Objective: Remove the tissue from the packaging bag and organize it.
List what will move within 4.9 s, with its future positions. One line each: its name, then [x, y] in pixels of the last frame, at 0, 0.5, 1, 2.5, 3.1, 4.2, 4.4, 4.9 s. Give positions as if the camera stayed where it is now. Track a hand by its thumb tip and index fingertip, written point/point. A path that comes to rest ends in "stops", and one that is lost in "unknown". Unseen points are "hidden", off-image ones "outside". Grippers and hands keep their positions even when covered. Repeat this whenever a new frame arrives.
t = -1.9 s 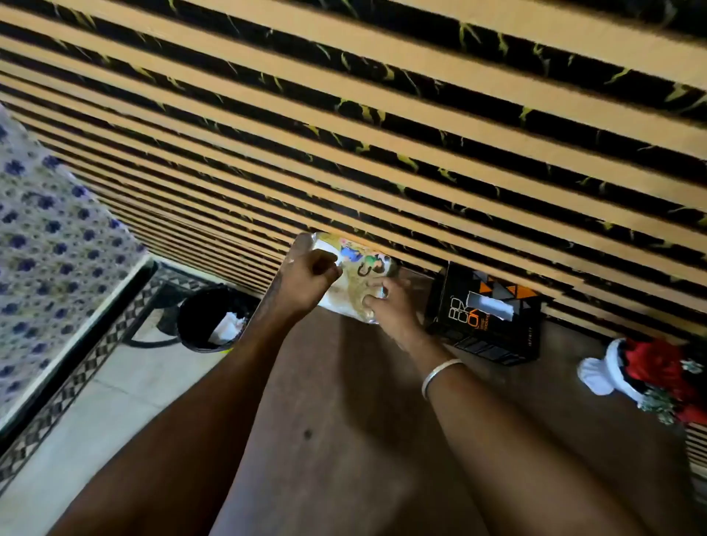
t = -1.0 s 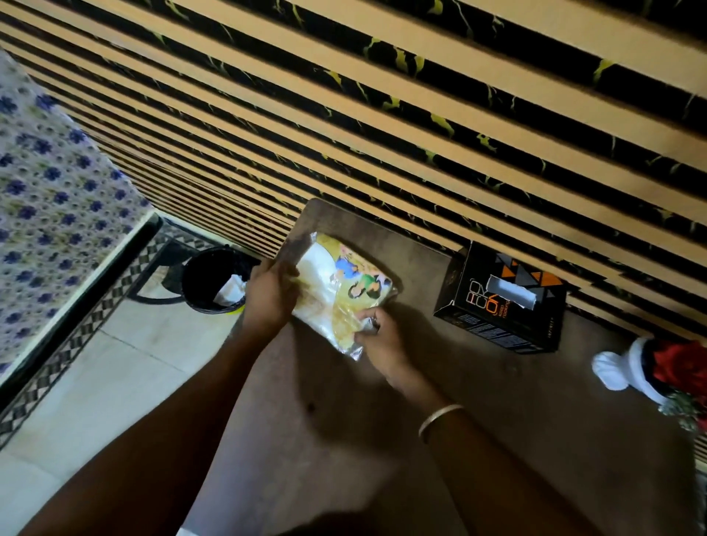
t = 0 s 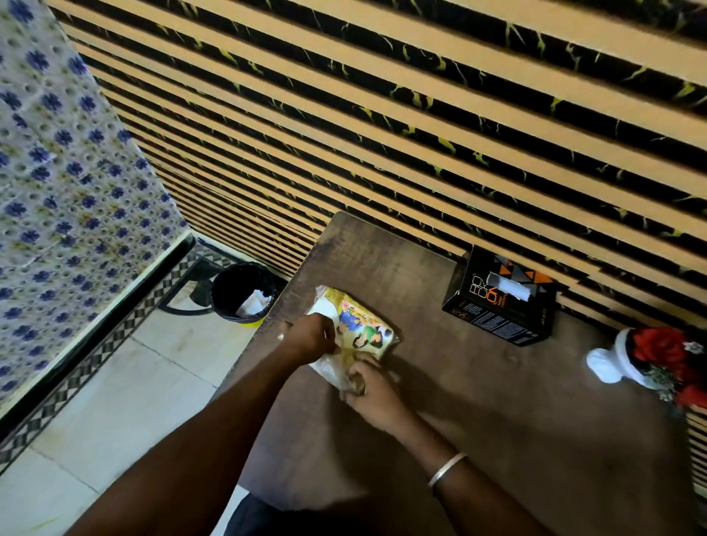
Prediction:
clear plastic bag with yellow print: [352, 335] [334, 341] [327, 344] [278, 419] [274, 419] [284, 402] [288, 414] [328, 419]
stack of white tissues with orange border: [344, 336] [333, 338] [332, 338] [312, 362] [306, 368] [307, 365] [312, 374] [339, 371]
left hand: [338, 351]/[331, 346] [331, 353]/[326, 355] [325, 356]/[328, 351] [260, 424]/[269, 420] [228, 423]/[243, 416] [301, 394]/[293, 385] [307, 393]/[298, 385] [338, 392]/[337, 376]
right hand: [341, 396]/[349, 382] [343, 403]/[336, 352] [339, 410]/[335, 359] [336, 365]/[344, 365] [334, 367]/[339, 367] [315, 344]/[347, 323] [322, 359]/[334, 352] [365, 356]/[365, 348]

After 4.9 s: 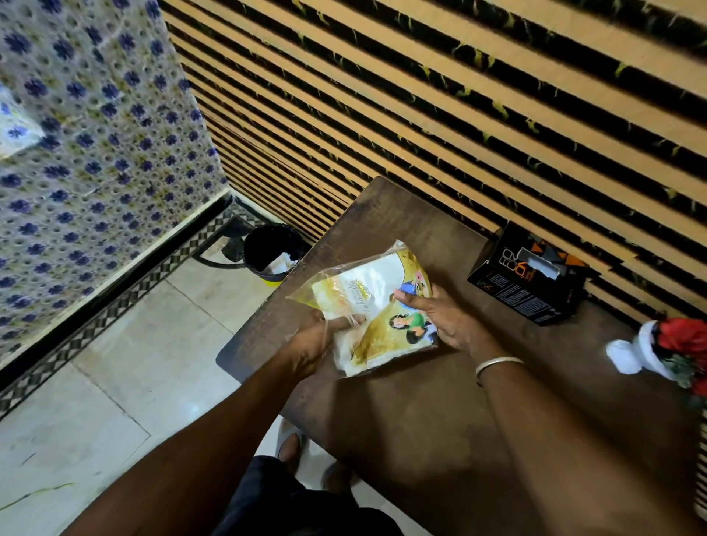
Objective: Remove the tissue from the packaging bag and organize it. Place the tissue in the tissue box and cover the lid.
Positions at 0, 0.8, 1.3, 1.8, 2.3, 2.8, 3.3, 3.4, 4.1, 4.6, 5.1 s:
clear plastic bag with yellow print: [371, 308] [414, 292] [400, 243] [433, 213] [433, 213] [433, 213] [433, 213] [433, 213] [433, 213] [408, 206] [410, 216]
stack of white tissues with orange border: [368, 309] [311, 258] [307, 265] [366, 286] [366, 300] [372, 301] [359, 335] stops
left hand: [365, 325]/[365, 313] [298, 271]/[292, 259] [293, 279]/[291, 265] [351, 293]/[352, 274] [348, 321]/[341, 307] [351, 309]/[345, 299] [339, 331]/[333, 314] [342, 323]/[331, 310] [354, 283]/[343, 254] [351, 243]/[348, 229] [446, 257]/[432, 228]
right hand: [394, 298]/[393, 295] [431, 296]/[440, 294] [416, 252]/[450, 250] [376, 297]/[378, 284] [371, 318]/[380, 329] [371, 332]/[396, 317] [356, 362]/[365, 370] [363, 355]/[371, 364] [408, 325]/[441, 334] [409, 270]/[419, 263] [539, 293]/[573, 306]

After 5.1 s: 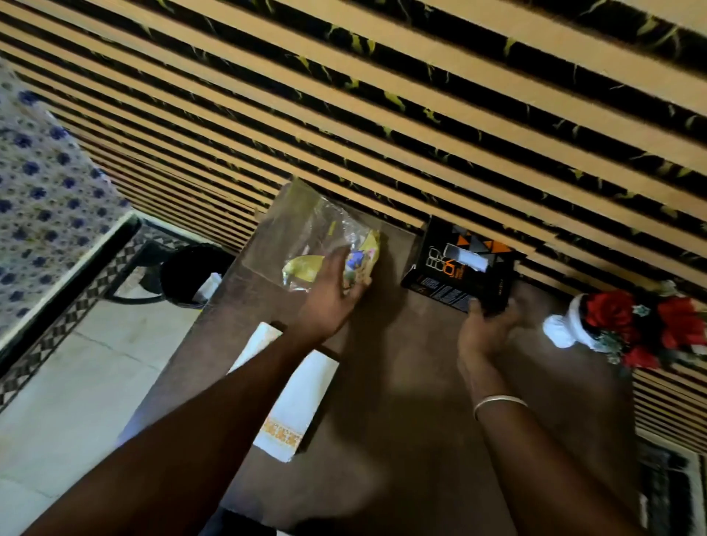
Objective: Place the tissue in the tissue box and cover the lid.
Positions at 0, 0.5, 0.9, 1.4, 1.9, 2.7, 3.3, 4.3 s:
clear plastic bag with yellow print: [315, 241] [338, 263] stops
black tissue box with orange triangles: [460, 266] [467, 266] [484, 334] [474, 396] [473, 398] [469, 390] stops
left hand: [366, 278]/[347, 246] [450, 290]/[436, 262] [442, 385]/[428, 336] [411, 457]/[412, 405] [408, 425]/[413, 395] [363, 394]/[352, 374] [390, 397]/[383, 403] [324, 352]/[298, 321]
right hand: [470, 295]/[506, 300] [486, 296]/[496, 293] [501, 394]/[527, 377] [485, 463]/[528, 445] [416, 437]/[454, 334] [409, 416]/[420, 355] [412, 389]/[428, 331] [417, 429]/[429, 332]

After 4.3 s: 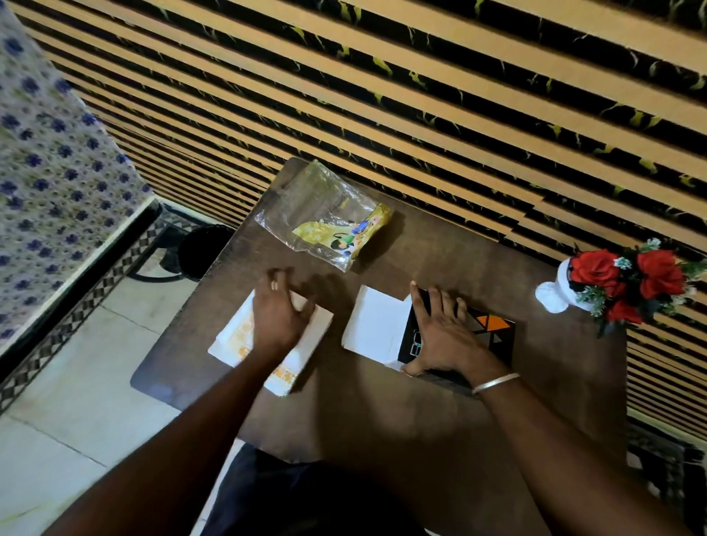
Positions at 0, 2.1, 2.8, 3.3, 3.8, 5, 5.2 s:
stack of white tissues with orange border: [274, 339] [314, 309] [357, 319] [372, 326] [378, 335] hidden hidden
left hand: [314, 297]/[291, 270] [270, 320]/[281, 311] [322, 326]/[329, 323] [345, 312]/[354, 308] [364, 324]/[363, 320] [392, 353]/[397, 320] [391, 349]/[386, 330]
right hand: [400, 370]/[413, 283] [397, 375]/[410, 286] [402, 377]/[416, 289] [398, 382]/[414, 293] [399, 379]/[416, 289] [391, 380]/[412, 291] [392, 381]/[412, 292]

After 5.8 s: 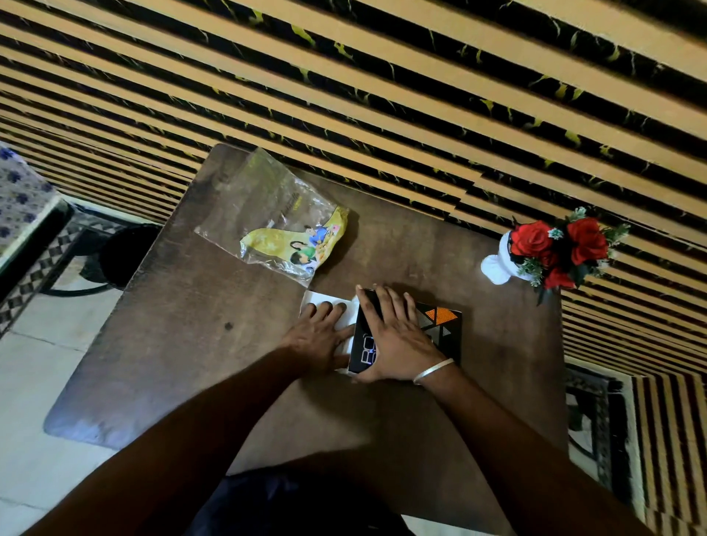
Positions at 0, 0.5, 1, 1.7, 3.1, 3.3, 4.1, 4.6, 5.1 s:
black tissue box with orange triangles: [407, 335] [406, 336] [408, 333] [404, 340] [412, 341] [412, 340] [410, 340] [439, 295] [413, 228]
left hand: [353, 356]/[358, 319] [356, 348]/[363, 302] [356, 350]/[358, 319] [301, 321]/[296, 312] [372, 330]/[357, 307] [371, 329]/[357, 308] [381, 328]/[362, 308] [409, 272]/[404, 264] [381, 209]/[381, 207]
right hand: [349, 379]/[360, 286] [348, 379]/[360, 284] [351, 381]/[365, 284] [335, 368]/[344, 299] [361, 367]/[373, 292] [361, 366]/[372, 293] [441, 341]/[447, 334] [469, 300]/[478, 300] [442, 233]/[454, 229]

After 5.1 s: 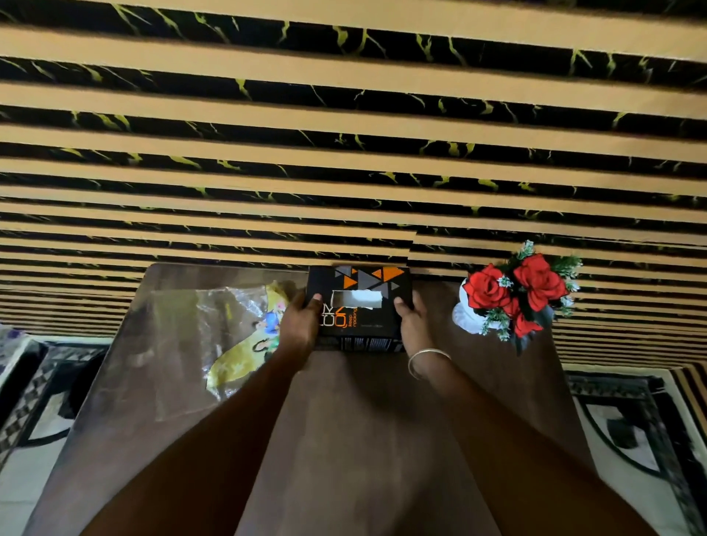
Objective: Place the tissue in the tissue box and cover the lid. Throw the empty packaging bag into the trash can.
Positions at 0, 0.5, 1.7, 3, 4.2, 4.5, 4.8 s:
clear plastic bag with yellow print: [221, 343] [221, 343] [221, 343] [184, 364] [114, 373] outside outside
black tissue box with orange triangles: [359, 306] [353, 291] stops
left hand: [319, 297]/[321, 293] [312, 279]/[315, 272] [316, 276]/[318, 271] [196, 395]/[165, 341] [167, 355]/[165, 361] [55, 399]/[61, 391] outside
right hand: [393, 302]/[407, 291] [383, 285]/[394, 279] [387, 283]/[399, 275] [257, 364]/[238, 311] [195, 353]/[174, 333] [102, 369]/[78, 353] outside

